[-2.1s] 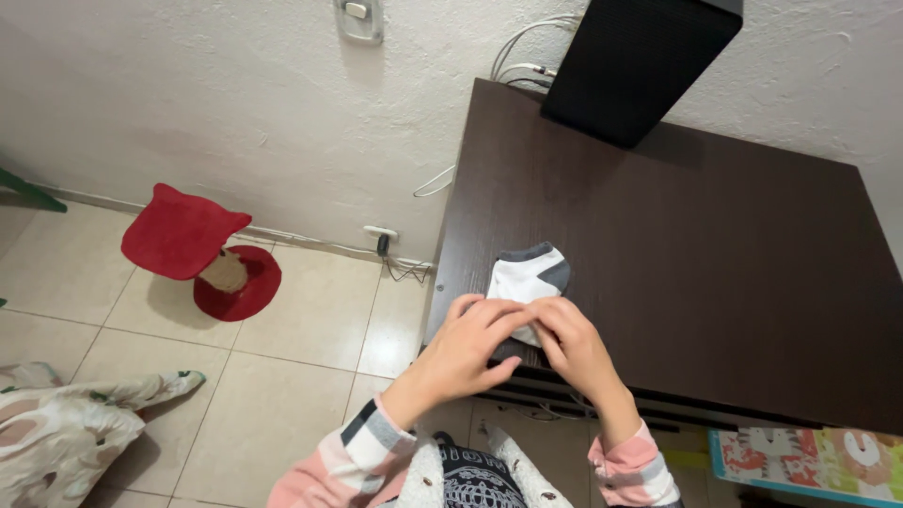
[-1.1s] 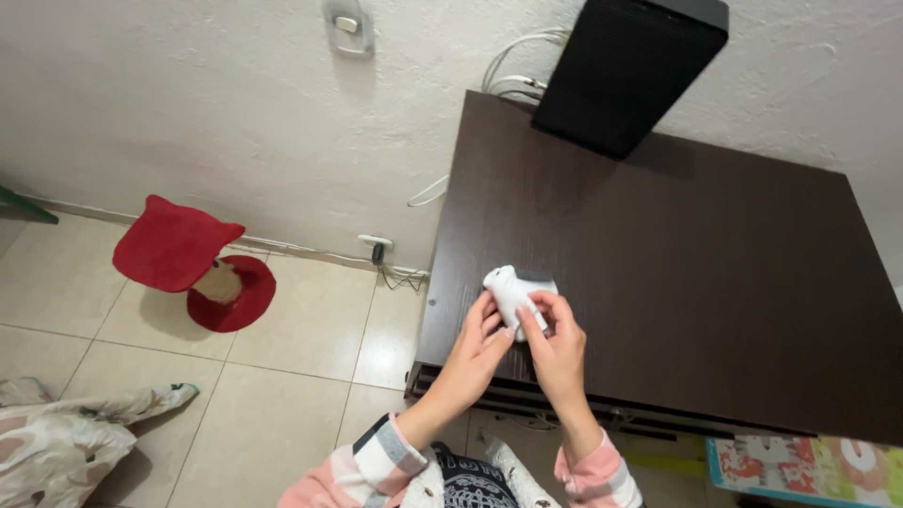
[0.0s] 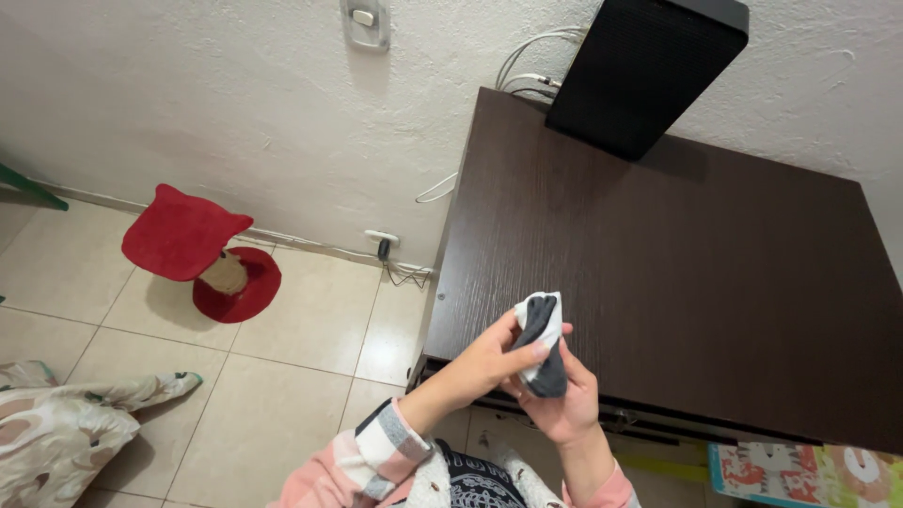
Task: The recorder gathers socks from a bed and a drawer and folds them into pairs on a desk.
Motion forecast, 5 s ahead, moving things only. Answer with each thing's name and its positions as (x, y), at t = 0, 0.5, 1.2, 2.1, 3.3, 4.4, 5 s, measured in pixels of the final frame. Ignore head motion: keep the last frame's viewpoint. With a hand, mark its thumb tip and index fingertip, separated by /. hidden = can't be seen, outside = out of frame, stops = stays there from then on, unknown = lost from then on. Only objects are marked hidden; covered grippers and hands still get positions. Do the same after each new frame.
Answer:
white and grey sock pair: (540, 343) (522, 316) (523, 320) (501, 308) outside outside outside
left hand: (541, 342)/(551, 312) (535, 349)/(515, 284) (514, 346)/(504, 284) (483, 308)/(484, 274) (355, 498)/(385, 500) outside unknown
right hand: (562, 342)/(530, 328) (559, 338)/(549, 331) (520, 359)/(528, 327) (527, 353)/(526, 337) (368, 458)/(360, 458) outside outside

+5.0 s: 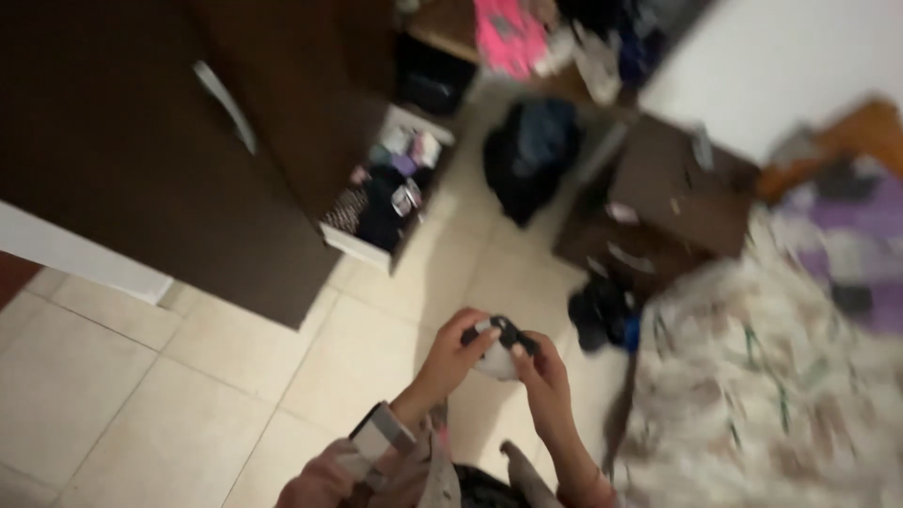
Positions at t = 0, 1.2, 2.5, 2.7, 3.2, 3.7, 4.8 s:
white and grey sock pair: (498, 349) (285, 94) (56, 187) (44, 209) (29, 247) (15, 274) outside
left hand: (494, 331)/(492, 325) (269, 103)/(272, 104) (55, 189)/(50, 206) (34, 215)/(34, 226) (27, 250)/(18, 261) (25, 269)/(12, 277) outside
right hand: (517, 350)/(514, 339) (279, 78)/(283, 74) (51, 172)/(60, 176) (32, 209)/(35, 212) (14, 269)/(10, 271) (4, 292)/(3, 286) outside

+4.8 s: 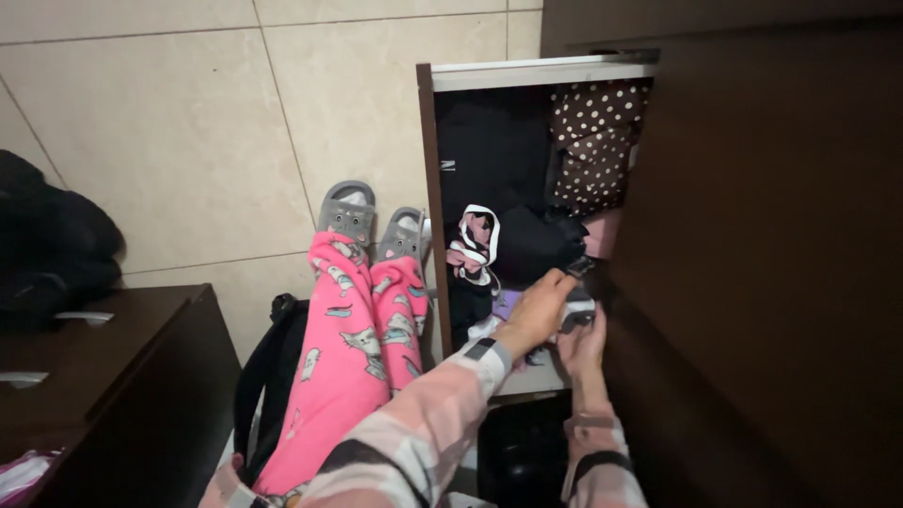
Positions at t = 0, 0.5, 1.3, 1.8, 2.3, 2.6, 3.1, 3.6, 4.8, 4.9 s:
white and grey sock pair: (576, 308) (582, 290) hidden hidden hidden hidden hidden hidden hidden hidden
left hand: (563, 306)/(578, 282) (558, 316)/(564, 295) (516, 341)/(519, 318) (511, 344)/(512, 325) (485, 362)/(485, 339) (401, 424)/(401, 411) outside unknown
right hand: (597, 303)/(576, 289) (580, 294)/(580, 290) (548, 294)/(559, 277) (580, 256)/(574, 263) (521, 313)/(547, 274) (471, 398)/(479, 371) outside unknown

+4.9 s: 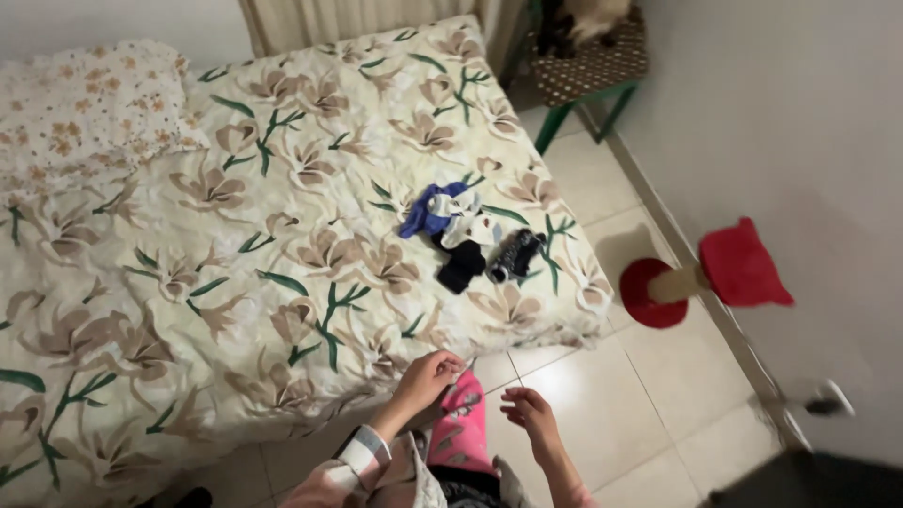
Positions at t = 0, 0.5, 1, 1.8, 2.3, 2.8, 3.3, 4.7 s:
blue ankle sock: (420, 213) (420, 213) (416, 184) (521, 192) (694, 312) (892, 492) outside outside
blue ankle sock: (446, 192) (446, 192) (446, 192) (518, 282) (616, 380) outside outside outside
left hand: (452, 370)/(459, 362) (420, 250)/(415, 236) (417, 230)/(412, 216) (527, 188)/(526, 181) (621, 309)/(628, 304) (841, 396)/(839, 416) outside outside
right hand: (518, 399)/(508, 392) (462, 248)/(455, 237) (436, 213)/(431, 198) (523, 214)/(525, 200) (731, 338)/(731, 336) outside outside outside

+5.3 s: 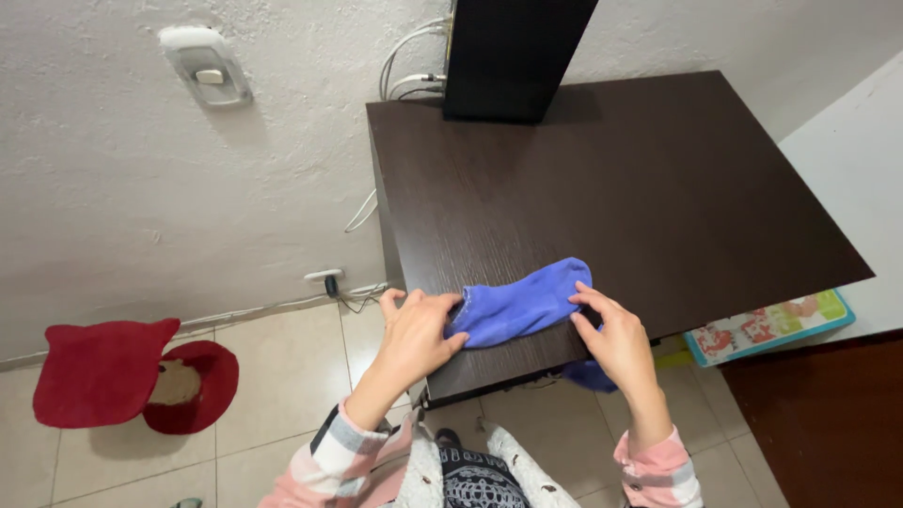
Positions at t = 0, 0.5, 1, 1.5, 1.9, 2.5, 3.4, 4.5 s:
blue ankle sock: (590, 375) (573, 387) (554, 360) (519, 352) (509, 325) (523, 290) (513, 320) (505, 328)
left hand: (465, 339)/(460, 295) (519, 370)/(522, 311) (527, 361)/(530, 331) (519, 334)/(522, 332) (478, 305)/(484, 300) (433, 277)/(427, 249) (496, 301)/(490, 301) (469, 282)/(472, 272)
right hand: (576, 312)/(576, 295) (557, 324)/(553, 305) (610, 273)/(596, 275) (585, 312)/(596, 276) (617, 282)/(622, 268) (626, 302)/(642, 282) (550, 289)/(548, 282) (525, 349)/(533, 345)

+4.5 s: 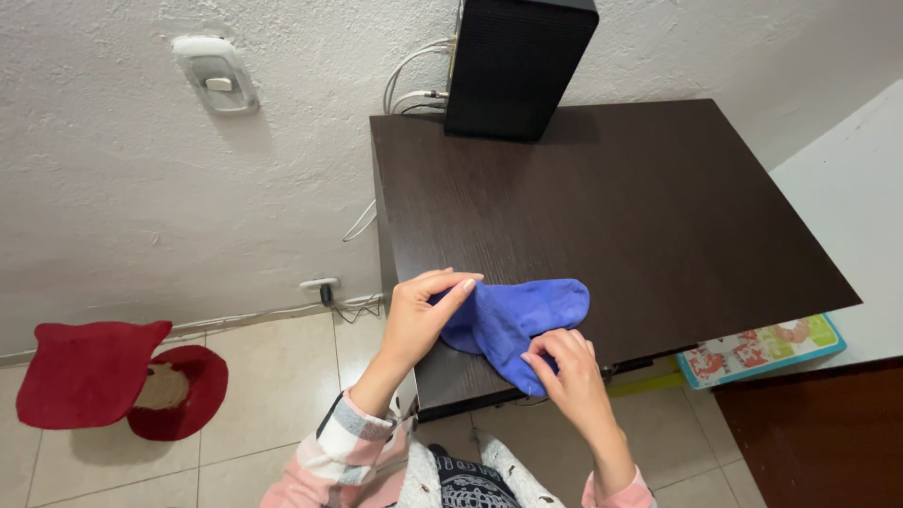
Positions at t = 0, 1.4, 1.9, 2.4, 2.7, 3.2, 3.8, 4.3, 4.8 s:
blue ankle sock: (505, 336) (482, 334) (482, 361) (457, 358) (484, 353) (495, 337) (501, 264) (492, 253) (473, 251)
left hand: (472, 288)/(475, 278) (423, 261)/(435, 286) (507, 325)/(506, 326) (501, 292)/(483, 308) (490, 287)/(487, 283) (474, 273)/(471, 288) (475, 298)/(442, 284) (484, 285)/(482, 244) (524, 327)/(526, 305)
right hand: (523, 358)/(532, 354) (566, 366)/(573, 349) (506, 369)/(497, 353) (499, 393)/(487, 349) (504, 361)/(488, 348) (540, 382)/(516, 346) (559, 292)/(538, 280) (550, 281)/(555, 261) (578, 283)/(576, 265)

